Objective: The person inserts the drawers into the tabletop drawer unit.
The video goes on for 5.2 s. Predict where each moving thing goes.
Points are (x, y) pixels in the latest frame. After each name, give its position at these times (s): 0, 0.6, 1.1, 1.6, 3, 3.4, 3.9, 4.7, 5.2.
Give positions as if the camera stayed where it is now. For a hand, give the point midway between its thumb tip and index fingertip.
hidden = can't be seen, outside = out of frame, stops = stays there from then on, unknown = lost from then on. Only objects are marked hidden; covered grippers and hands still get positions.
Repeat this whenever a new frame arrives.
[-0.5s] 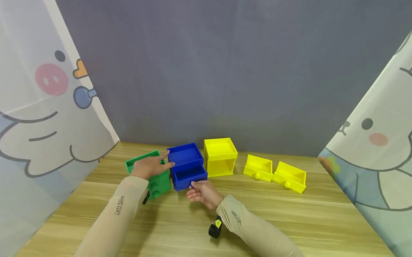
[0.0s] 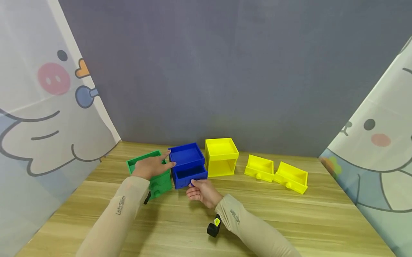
left hand: (169, 159) (170, 158) (170, 158) (170, 158) (170, 159) (170, 158) (170, 159) (180, 149) (194, 146)
right hand: (186, 188) (190, 187) (189, 183) (188, 180) (188, 188) (186, 189) (187, 187) (236, 178) (255, 179)

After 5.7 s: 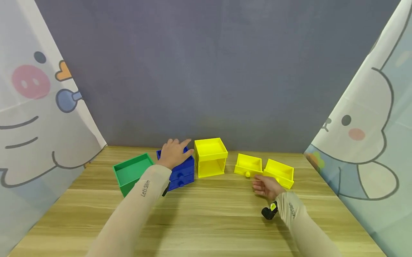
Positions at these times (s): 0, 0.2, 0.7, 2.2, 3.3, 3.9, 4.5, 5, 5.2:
yellow drawer with knob: (248, 166) (248, 166) (248, 166) (248, 175) (220, 179) (216, 177) stops
left hand: (190, 146) (194, 147) (199, 151) stops
right hand: (255, 180) (254, 180) (249, 179) (248, 191) (224, 197) (219, 192) stops

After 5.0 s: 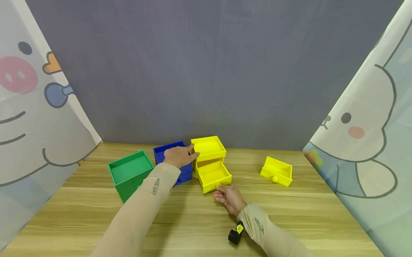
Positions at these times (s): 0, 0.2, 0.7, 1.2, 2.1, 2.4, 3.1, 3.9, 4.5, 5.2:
yellow drawer with knob: (214, 176) (214, 176) (216, 177) (213, 178) (213, 176) (213, 176) (213, 174) (212, 172) (211, 171) (210, 168)
right hand: (216, 191) (215, 191) (215, 192) (214, 193) (212, 195) (212, 193) (213, 190) (213, 187) (213, 182) (211, 177)

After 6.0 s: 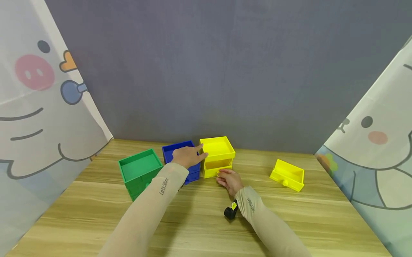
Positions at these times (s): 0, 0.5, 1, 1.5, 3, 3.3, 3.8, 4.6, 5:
yellow drawer with knob: (288, 175) (288, 175) (288, 175) (288, 175) (288, 173) (282, 173) (267, 170) (246, 173) (237, 175)
right hand: (217, 175) (220, 175) (252, 180) (275, 189) (287, 183) (284, 181) (272, 180) (250, 188) (241, 192)

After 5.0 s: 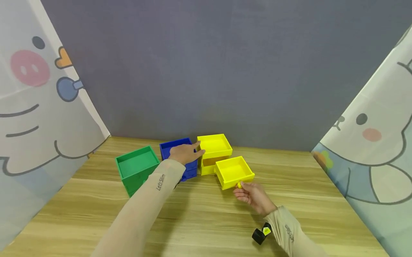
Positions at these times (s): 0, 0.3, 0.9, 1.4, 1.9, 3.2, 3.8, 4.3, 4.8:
yellow drawer with knob: (234, 172) (227, 173) (220, 170) (220, 169) (220, 169) (218, 164) stops
right hand: (238, 188) (230, 189) (220, 187) (221, 185) (221, 185) (218, 174) (221, 173) (220, 171) (219, 168)

